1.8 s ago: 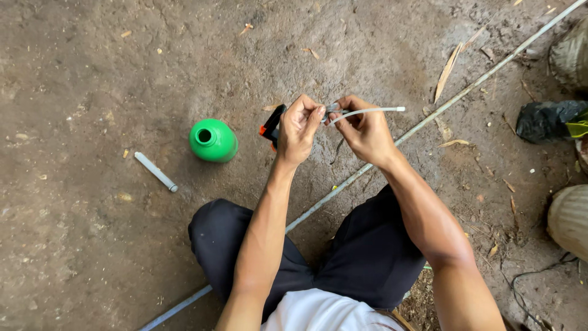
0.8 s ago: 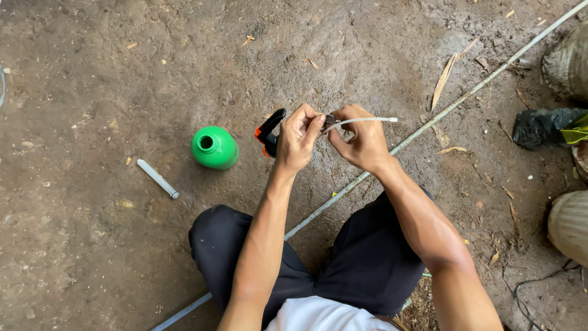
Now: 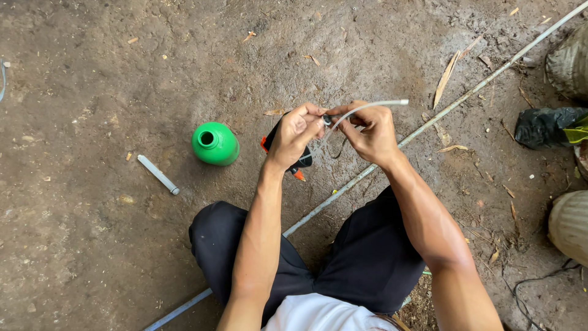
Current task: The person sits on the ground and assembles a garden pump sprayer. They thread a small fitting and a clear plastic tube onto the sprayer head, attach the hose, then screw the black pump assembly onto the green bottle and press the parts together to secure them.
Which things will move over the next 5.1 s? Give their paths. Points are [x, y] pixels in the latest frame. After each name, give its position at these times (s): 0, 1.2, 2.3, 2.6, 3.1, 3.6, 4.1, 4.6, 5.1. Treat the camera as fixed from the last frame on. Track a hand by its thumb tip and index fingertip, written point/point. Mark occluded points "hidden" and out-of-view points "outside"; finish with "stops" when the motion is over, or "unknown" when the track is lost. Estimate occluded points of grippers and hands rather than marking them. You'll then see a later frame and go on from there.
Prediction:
thin dark rubber strip: [336, 120] [333, 121] [338, 124] [344, 139] [342, 128] [338, 146] [343, 127] [343, 125] [341, 118]
left hand: [322, 122]/[325, 118] [326, 120]/[324, 124] [332, 128]/[333, 128] [338, 136]/[336, 132] [339, 140]/[340, 136] [340, 141]/[333, 142] [341, 134]/[335, 119] [341, 133]/[341, 118] [332, 122]/[332, 111]
right hand: [337, 120]/[332, 111] [335, 120]/[334, 118] [336, 119]/[343, 114] [340, 123]/[348, 118] [335, 134]/[340, 127] [339, 130]/[339, 127] [340, 118]/[342, 118] stops

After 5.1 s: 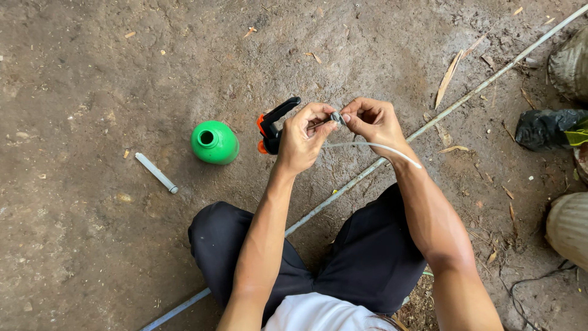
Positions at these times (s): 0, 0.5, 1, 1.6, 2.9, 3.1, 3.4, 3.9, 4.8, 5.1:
black and orange sprayer head with clear tube: [274, 137] [273, 134] [242, 140] [234, 146] [237, 149] [233, 150] [228, 151] [236, 142] [260, 122] [251, 112]
thin dark rubber strip: [344, 120] [352, 149] [325, 144] [319, 151] [307, 117] [293, 118] [290, 116] [309, 119] [345, 120] [326, 72]
left hand: [335, 124]/[335, 112] [338, 123]/[336, 114] [303, 122]/[300, 112] [297, 124]/[293, 112] [286, 116]/[285, 106] [282, 122]/[281, 114] [283, 125]/[282, 119] [294, 129]/[293, 120] [312, 98]/[312, 91] [311, 79]/[313, 77]
right hand: [344, 118]/[342, 116] [346, 114]/[347, 116] [312, 117]/[314, 121] [304, 117]/[305, 120] [300, 118]/[303, 114] [295, 119]/[294, 114] [291, 119]/[290, 113] [301, 115]/[301, 110] [343, 101]/[336, 95] [332, 75]/[322, 64]

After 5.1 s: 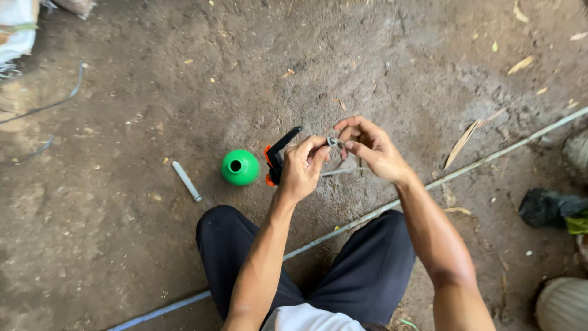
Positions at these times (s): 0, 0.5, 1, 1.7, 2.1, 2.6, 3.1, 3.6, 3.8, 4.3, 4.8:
black and orange sprayer head with clear tube: [277, 165] [240, 125] hidden hidden hidden hidden hidden hidden hidden hidden hidden
thin dark rubber strip: [342, 144] [403, 45] hidden hidden hidden hidden hidden hidden hidden hidden hidden
left hand: [328, 149]/[330, 147] [378, 45]/[372, 51] unknown
right hand: [345, 148]/[339, 137] [409, 47]/[401, 50] unknown

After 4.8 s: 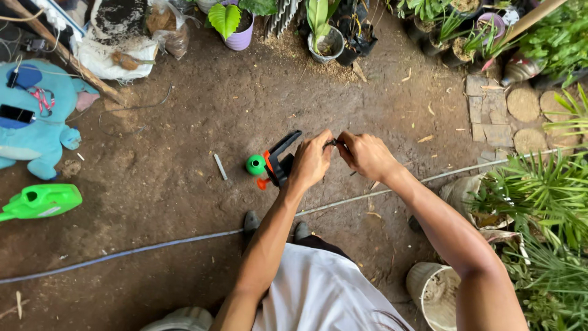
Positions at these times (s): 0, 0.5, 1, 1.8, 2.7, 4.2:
black and orange sprayer head with clear tube: [282, 165] [306, 164] [314, 172] [278, 187] [226, 186] [269, 135]
thin dark rubber strip: [339, 143] [366, 146] [372, 151] [338, 163] [284, 164] [326, 118]
left hand: [331, 144]/[330, 139] [358, 148]/[357, 142] [369, 153]/[365, 156] [334, 164]/[336, 158] [281, 165]/[283, 165] [321, 118]/[326, 124]
right hand: [339, 146]/[343, 142] [367, 151]/[370, 145] [374, 160]/[380, 152] [341, 170]/[349, 166] [287, 174]/[290, 166] [328, 125]/[332, 119]

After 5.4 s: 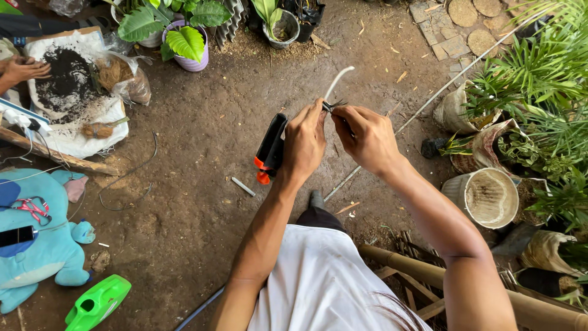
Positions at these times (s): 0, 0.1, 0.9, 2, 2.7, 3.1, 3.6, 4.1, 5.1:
black and orange sprayer head with clear tube: [274, 150] [272, 151] [275, 151] [261, 146] [276, 151] [306, 161] [350, 200] [374, 233] [379, 231]
thin dark rubber strip: [332, 109] [330, 110] [334, 123] [324, 115] [344, 123] [375, 146] [415, 198] [447, 248] [455, 259]
left hand: [321, 115]/[320, 98] [320, 116]/[319, 98] [323, 135]/[327, 123] [309, 123]/[312, 104] [331, 126]/[337, 121] [366, 148]/[369, 145] [408, 198]/[415, 188] [434, 248]/[442, 242] [447, 256]/[436, 251]
right hand: [336, 121]/[336, 113] [335, 121]/[333, 113] [334, 112]/[333, 109] [332, 126]/[329, 119] [348, 131]/[348, 120] [380, 152]/[382, 144] [416, 205]/[417, 200] [452, 259]/[456, 248] [452, 255]/[455, 243]

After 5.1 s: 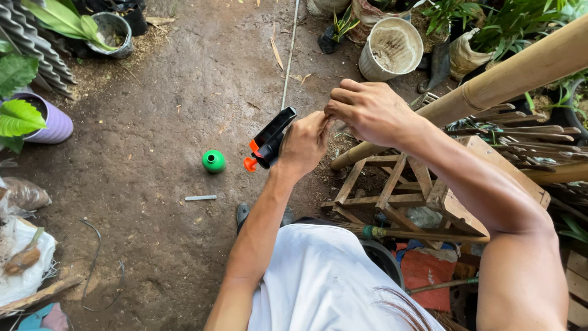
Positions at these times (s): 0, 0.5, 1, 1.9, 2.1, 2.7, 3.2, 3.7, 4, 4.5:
black and orange sprayer head with clear tube: [272, 143] [275, 145] [275, 146] [284, 151] [285, 154] [297, 160] [295, 163] [275, 171] [309, 177] [353, 255]
thin dark rubber strip: [338, 116] [345, 118] [347, 121] [343, 123] [347, 127] [361, 138] [365, 145] [357, 162] [361, 209] [405, 296]
left hand: [334, 119]/[328, 122] [334, 130]/[338, 120] [333, 126]/[335, 115] [334, 125]/[338, 121] [337, 128]/[343, 124] [351, 136]/[358, 128] [358, 154]/[357, 150] [341, 178]/[336, 178] [352, 197]/[346, 207] [394, 278]/[392, 275]
right hand: [337, 115]/[330, 103] [346, 112]/[344, 106] [353, 121]/[346, 117] [356, 132]/[351, 121] [361, 139]/[354, 129] [370, 150]/[368, 139] [377, 150]/[367, 138] [350, 166]/[350, 158] [365, 212]/[365, 204] [410, 307]/[412, 302]

